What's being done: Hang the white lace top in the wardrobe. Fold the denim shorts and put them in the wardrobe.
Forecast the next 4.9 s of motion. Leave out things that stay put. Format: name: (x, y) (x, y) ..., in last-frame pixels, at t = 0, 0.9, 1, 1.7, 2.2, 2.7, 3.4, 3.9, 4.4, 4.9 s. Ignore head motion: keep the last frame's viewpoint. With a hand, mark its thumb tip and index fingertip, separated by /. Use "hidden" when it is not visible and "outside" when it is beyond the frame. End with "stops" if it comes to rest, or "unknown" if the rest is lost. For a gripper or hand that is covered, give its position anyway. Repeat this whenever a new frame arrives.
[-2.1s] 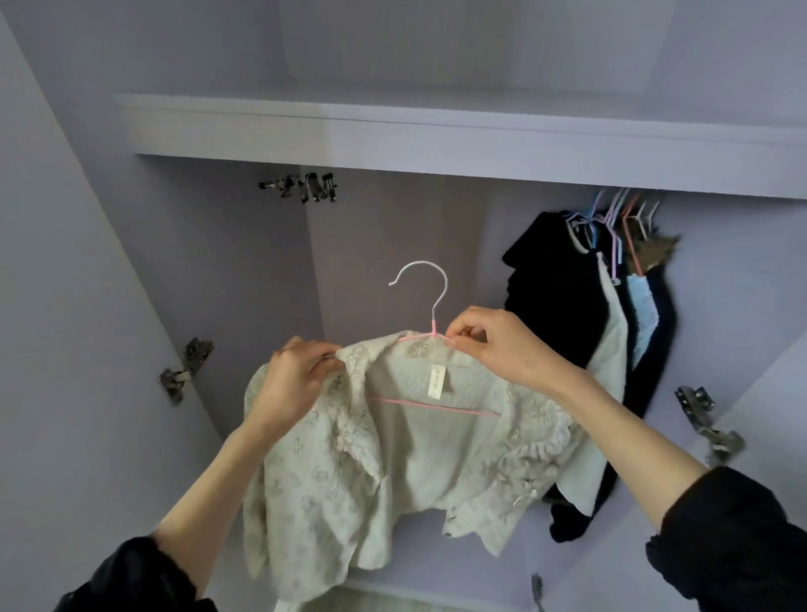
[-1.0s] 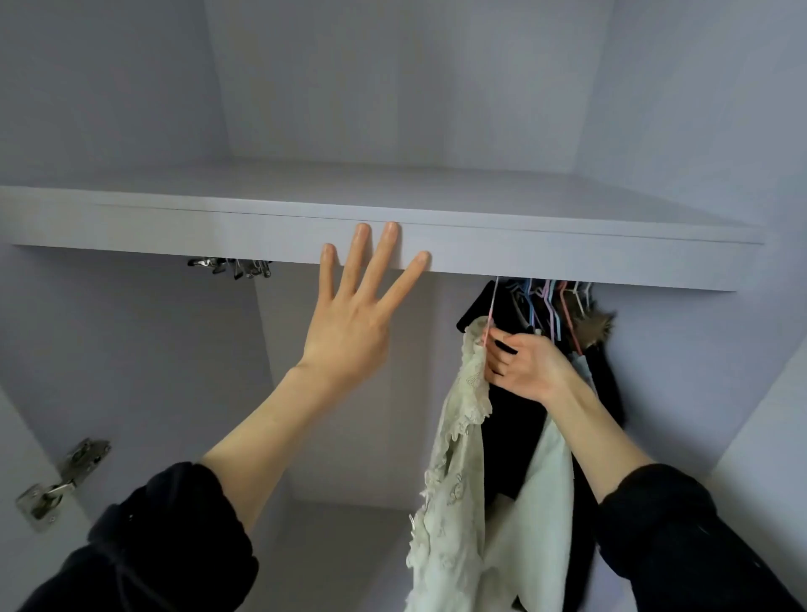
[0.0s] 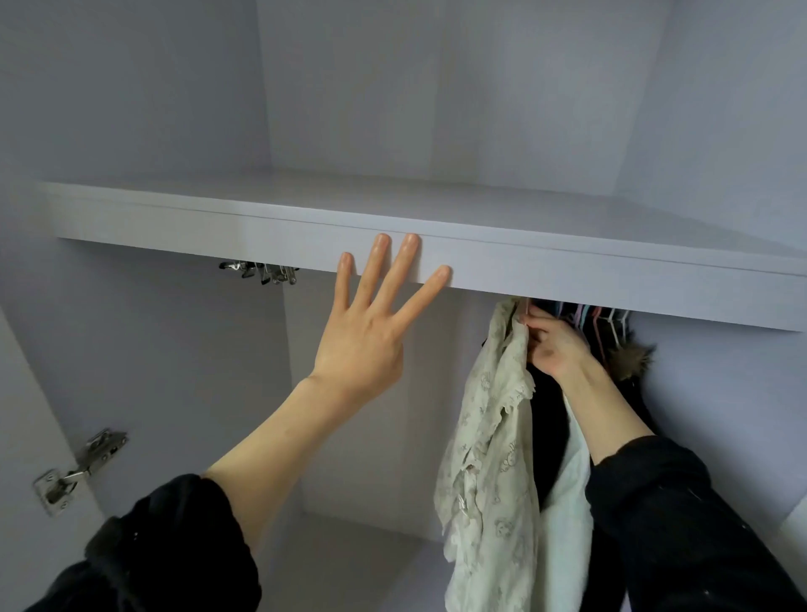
white lace top on a pink hanger: (492, 454) (498, 468) (494, 489) outside hidden hidden hidden hidden hidden hidden
left hand: (370, 330)/(437, 261) (378, 358)/(430, 286) (394, 388)/(428, 324) outside unknown
right hand: (517, 323)/(514, 303) (550, 352)/(545, 336) (542, 371)/(544, 350) unknown

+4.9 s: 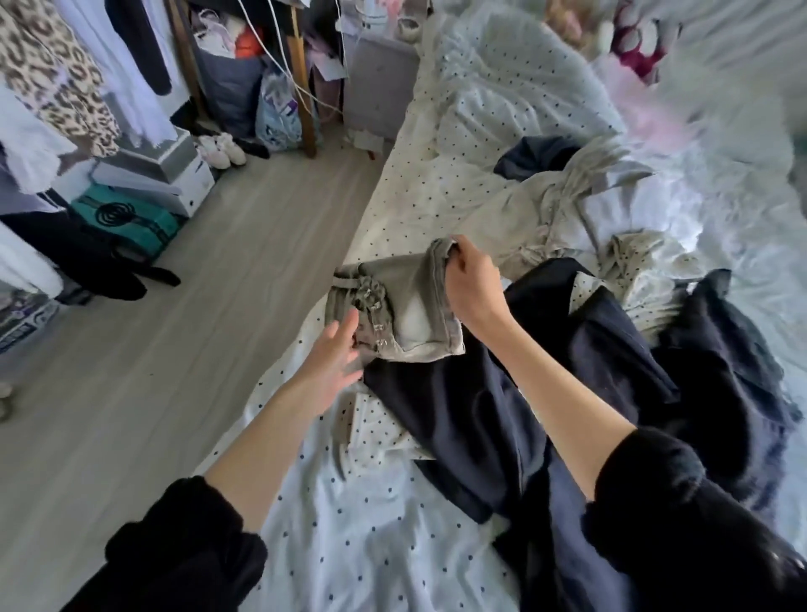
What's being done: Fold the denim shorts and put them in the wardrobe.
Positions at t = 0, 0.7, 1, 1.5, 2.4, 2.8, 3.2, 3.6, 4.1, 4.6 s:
faded denim shorts: (397, 303) (380, 430) (341, 479) (326, 493) (333, 461) (335, 459) (335, 457) (338, 456) (332, 460) (377, 427)
left hand: (358, 307)/(342, 320) (324, 453)/(327, 450) (242, 501)/(240, 499) (215, 508)/(216, 510) (219, 514)/(201, 509) (294, 442)/(268, 473) (254, 432)/(260, 422) (259, 433)/(239, 404) (235, 509)/(223, 512) (389, 377)/(396, 374)
right hand: (460, 251)/(442, 257) (450, 488)/(417, 461) (401, 539)/(381, 505) (343, 402)/(319, 366) (296, 486)/(301, 443) (312, 491)/(309, 485) (311, 440)/(325, 419) (309, 482)/(316, 433) (315, 492)/(308, 456) (439, 400)/(430, 390)

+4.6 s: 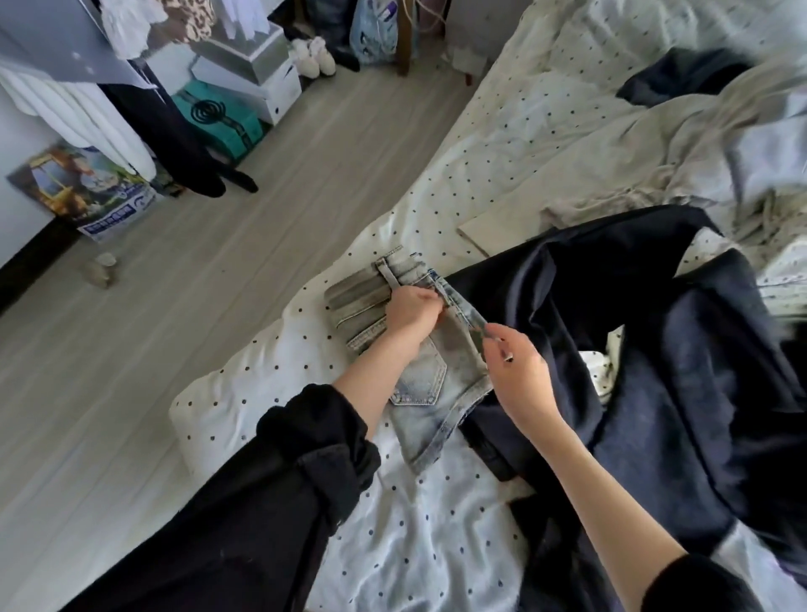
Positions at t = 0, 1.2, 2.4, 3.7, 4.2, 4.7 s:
faded denim shorts: (416, 353) (417, 351) (380, 307) (380, 358) (380, 370) (430, 438)
left hand: (439, 304)/(447, 303) (394, 395)/(400, 368) (380, 349)/(351, 308) (378, 415)/(359, 322) (375, 408)/(356, 347) (411, 465)/(404, 418)
right hand: (489, 338)/(481, 327) (458, 350)/(447, 332) (391, 359)/(365, 298) (397, 394)/(383, 320) (422, 401)/(407, 373) (464, 476)/(463, 452)

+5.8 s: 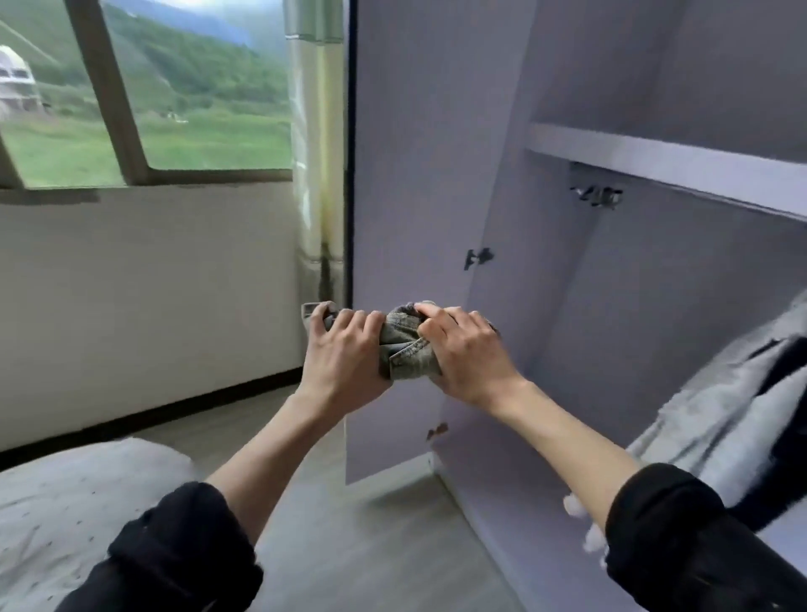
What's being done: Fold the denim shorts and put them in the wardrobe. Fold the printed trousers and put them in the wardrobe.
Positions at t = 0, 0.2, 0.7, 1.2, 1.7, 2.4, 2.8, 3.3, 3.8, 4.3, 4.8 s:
faded denim shorts: (401, 341) (476, 238) (733, 108) outside outside outside outside outside outside outside hidden
left hand: (388, 370)/(374, 332) (458, 259)/(453, 224) (708, 128)/(726, 81) outside outside outside outside outside outside (744, 359)/(776, 374) unknown
right hand: (428, 356)/(428, 332) (503, 259)/(503, 224) (769, 126)/(784, 79) outside outside outside outside outside outside (751, 429)/(801, 437) unknown

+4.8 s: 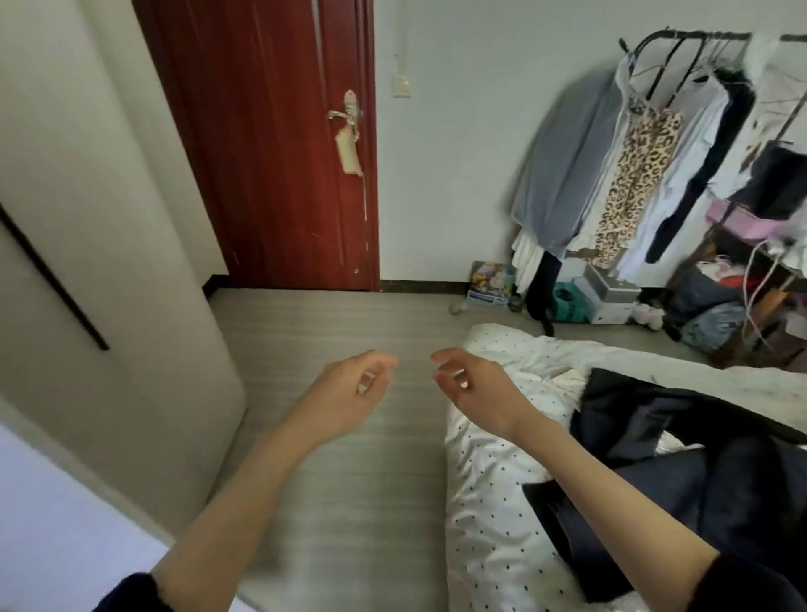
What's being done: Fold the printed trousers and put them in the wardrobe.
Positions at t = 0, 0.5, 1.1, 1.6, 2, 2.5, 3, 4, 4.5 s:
left hand: (388, 372)/(400, 363) (448, 252)/(457, 255) (545, 213)/(552, 219) (642, 209)/(648, 217) (741, 237)/(745, 246) outside outside outside outside
right hand: (436, 368)/(428, 355) (490, 253)/(490, 252) (569, 225)/(572, 228) (666, 219)/(672, 223) (761, 247)/(771, 254) outside outside outside outside

